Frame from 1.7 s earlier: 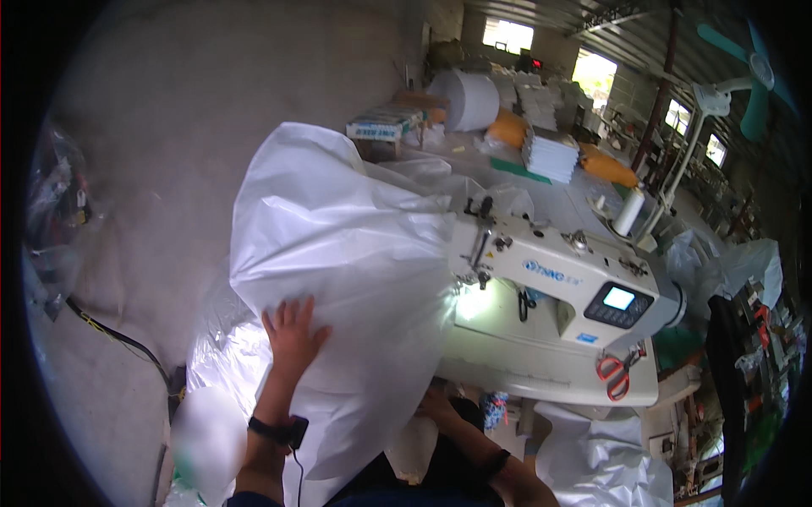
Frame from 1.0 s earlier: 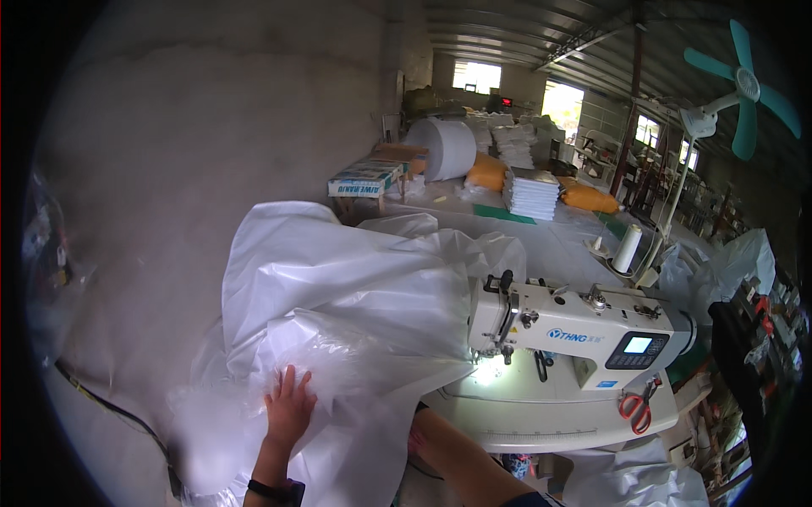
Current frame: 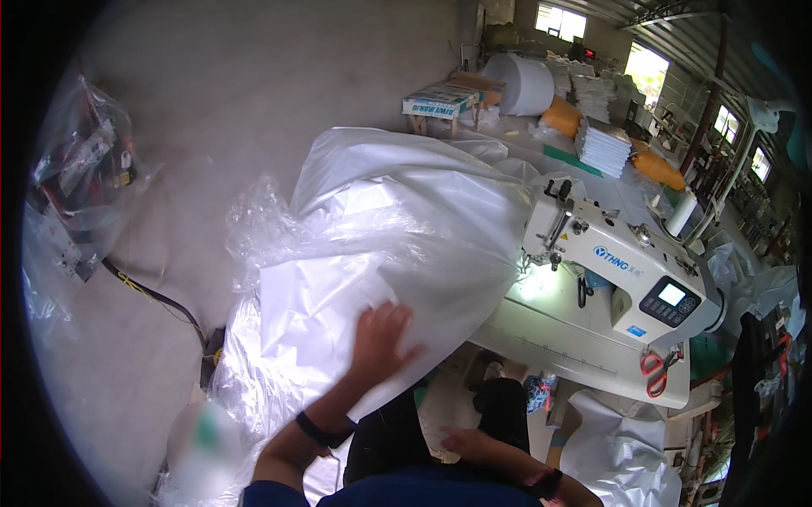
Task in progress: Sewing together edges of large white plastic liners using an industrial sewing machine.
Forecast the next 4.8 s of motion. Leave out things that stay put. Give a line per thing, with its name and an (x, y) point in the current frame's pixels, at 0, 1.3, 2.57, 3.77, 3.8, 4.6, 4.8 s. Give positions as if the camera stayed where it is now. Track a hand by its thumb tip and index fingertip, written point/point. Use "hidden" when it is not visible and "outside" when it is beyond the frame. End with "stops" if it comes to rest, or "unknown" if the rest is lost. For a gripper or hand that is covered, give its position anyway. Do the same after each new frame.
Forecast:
large white plastic liner: (374, 279) (381, 291) (400, 286) (402, 295) stops
left hand: (417, 348)/(409, 313) (396, 267)/(409, 266) (394, 253)/(387, 236) (459, 395)/(450, 394) (459, 397)/(452, 395) (503, 297)/(515, 290) (487, 316)/(502, 316)
right hand: (442, 449)/(435, 429) (445, 408)/(436, 409) (442, 443)/(436, 435) (471, 383)/(467, 376) (473, 381)/(469, 374) (493, 376)/(499, 363) (480, 390)/(493, 365)

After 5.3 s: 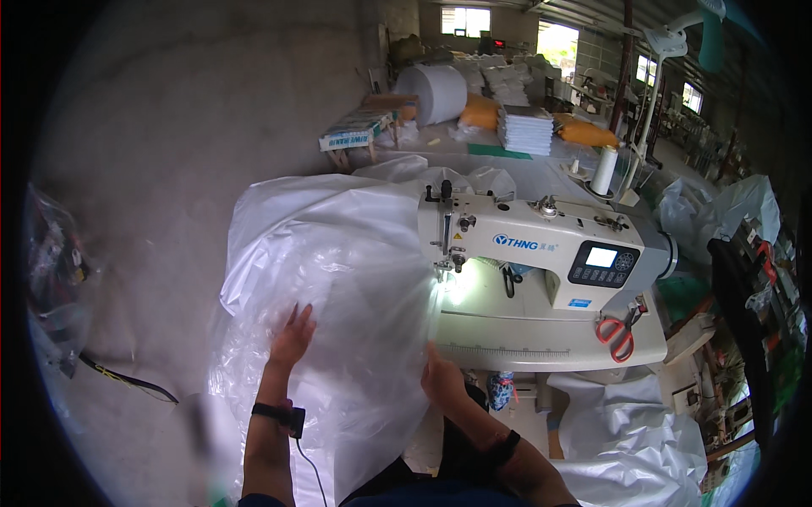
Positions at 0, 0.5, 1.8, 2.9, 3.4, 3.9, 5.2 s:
large white plastic liner: (327, 319) (331, 308) (304, 376) (318, 361) (319, 334) (323, 324) (318, 282)
left hand: (313, 324)/(308, 306) (322, 282)/(320, 269) (393, 478)/(373, 465) (371, 471)/(371, 455) (246, 461)/(243, 448) (255, 425)/(253, 421) (303, 295)/(301, 276)
right hand: (426, 366)/(433, 342) (438, 321)/(445, 308) (407, 450)/(408, 440) (428, 470)/(419, 467) (417, 455)/(415, 457) (434, 437)/(436, 410) (440, 322)/(443, 303)

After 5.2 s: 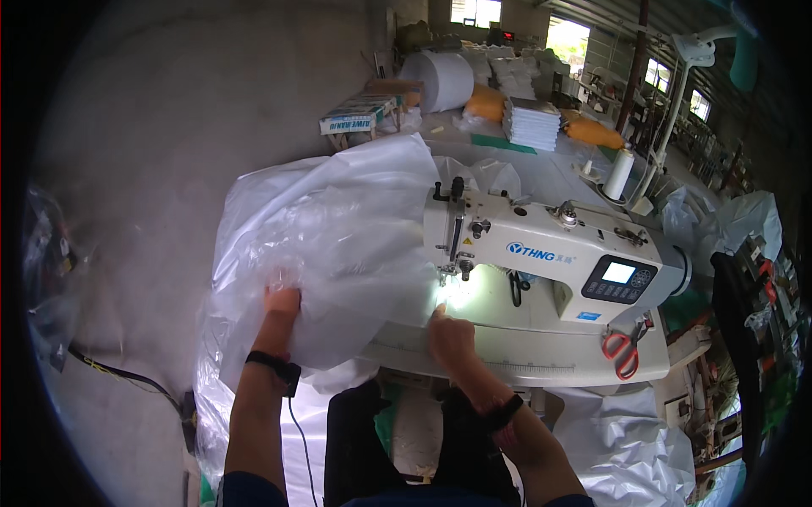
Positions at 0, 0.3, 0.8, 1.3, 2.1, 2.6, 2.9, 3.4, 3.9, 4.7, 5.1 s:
large white plastic liner: (311, 279) (312, 262) (315, 268) (316, 264) (313, 260) (313, 263) (315, 263) (314, 262) (309, 271) (305, 319) (301, 307)
left hand: (294, 291)/(293, 270) (299, 271)/(297, 263) (426, 313)/(434, 303) (430, 287)/(426, 284) (433, 290)/(424, 286) (436, 291)/(427, 286) (434, 292)/(426, 287) (435, 285)/(425, 281) (345, 276)/(344, 274) (401, 289)/(395, 268) (302, 284)/(287, 273)
right hand: (441, 328)/(444, 308) (441, 314)/(445, 298) (452, 312)/(449, 298) (439, 298)/(443, 298) (443, 290)/(449, 293) (448, 307)/(442, 291) (449, 308)/(446, 294) (451, 306)/(450, 296) (447, 308)/(447, 297) (444, 440)/(440, 438) (398, 428)/(390, 419)

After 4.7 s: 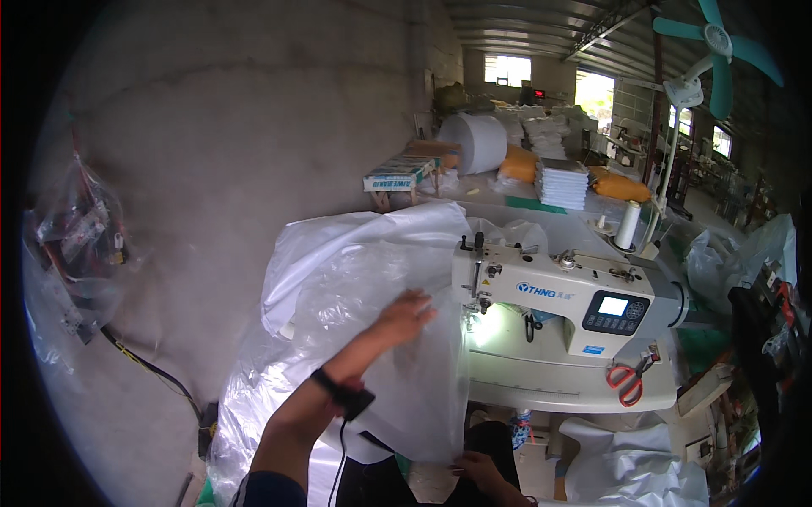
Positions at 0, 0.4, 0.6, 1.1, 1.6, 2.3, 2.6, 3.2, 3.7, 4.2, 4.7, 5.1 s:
large white plastic liner: (349, 340) (344, 334) (334, 348) (328, 372) (335, 360) (343, 361) (343, 359) (343, 356) (344, 352) (342, 355) (348, 347) (357, 329)
left hand: (431, 319)/(428, 304) (346, 317)/(333, 307) (295, 329)/(283, 319) (368, 479)/(362, 474) (394, 444)/(389, 443) (410, 466)/(400, 460) (391, 489)/(386, 486) (416, 458)/(410, 458) (425, 444)/(420, 438) (427, 446)/(423, 441) (348, 375)/(344, 361) (338, 347)/(345, 333)
right hand: (458, 460)/(455, 460) (417, 444)/(411, 438) (372, 456)/(364, 455) (392, 446)/(383, 448) (409, 421)/(411, 415) (445, 415)/(460, 388) (439, 394)/(460, 368) (440, 394)/(462, 369) (451, 376)/(463, 362) (456, 346)/(463, 343) (437, 457)/(439, 456) (426, 491)/(421, 489)

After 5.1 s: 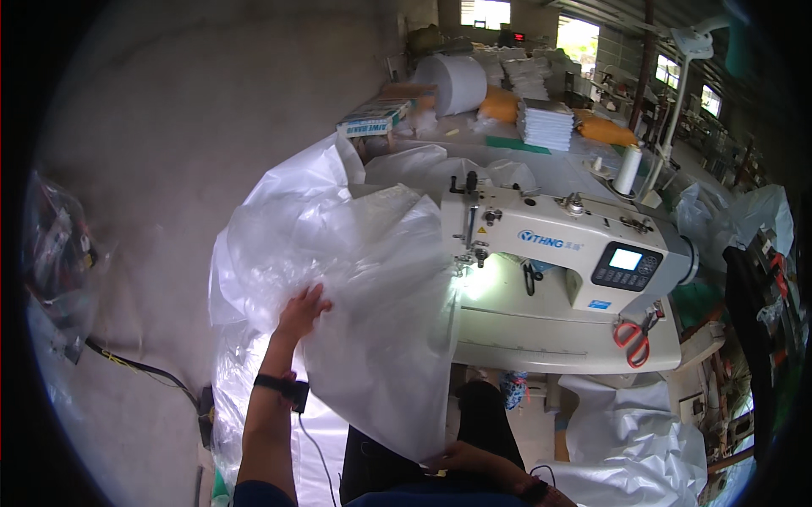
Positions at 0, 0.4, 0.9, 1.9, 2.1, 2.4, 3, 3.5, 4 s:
large white plastic liner: (336, 292) (308, 306) (305, 323) (313, 323) (310, 326) (327, 322) (332, 328) (329, 320) (328, 301)
left hand: (319, 313)/(325, 296) (235, 295)/(244, 293) (242, 394)/(243, 381) (322, 376)/(315, 374) (340, 318)/(337, 315) (396, 387)/(390, 384) (437, 432)/(437, 425) (412, 358)/(408, 342) (354, 310)/(341, 290)
right hand: (431, 466)/(425, 462) (405, 469)/(399, 461) (419, 436)/(407, 430) (415, 439)/(408, 441) (416, 442)/(412, 445) (425, 419)/(423, 406) (440, 393)/(438, 387) (442, 412)/(445, 383) (451, 362)/(457, 336)

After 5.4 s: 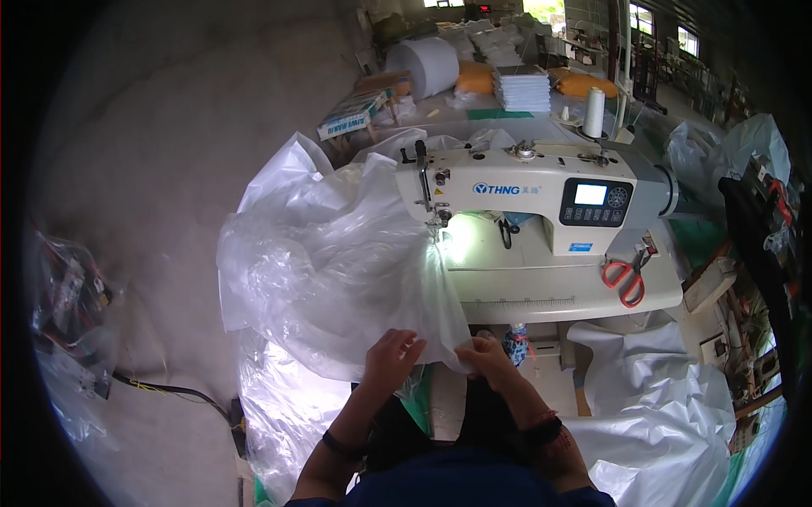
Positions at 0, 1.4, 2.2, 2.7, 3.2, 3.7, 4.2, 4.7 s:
large white plastic liner: (330, 279) (323, 277) (318, 261) (316, 254) (321, 251) (324, 246) stops
left hand: (423, 347)/(419, 344) (296, 325)/(299, 321) (295, 300)/(292, 303) (383, 291)/(376, 284) (375, 261)/(364, 242) (382, 263)/(380, 242) (425, 249)/(425, 251) (442, 275)/(441, 274)
right hand: (459, 350)/(456, 348) (451, 352)/(453, 339) (439, 316)/(442, 297) (443, 290)/(446, 269) (442, 273)/(447, 255) (448, 260)/(444, 265) (442, 267)/(449, 250) (449, 261)/(450, 268)

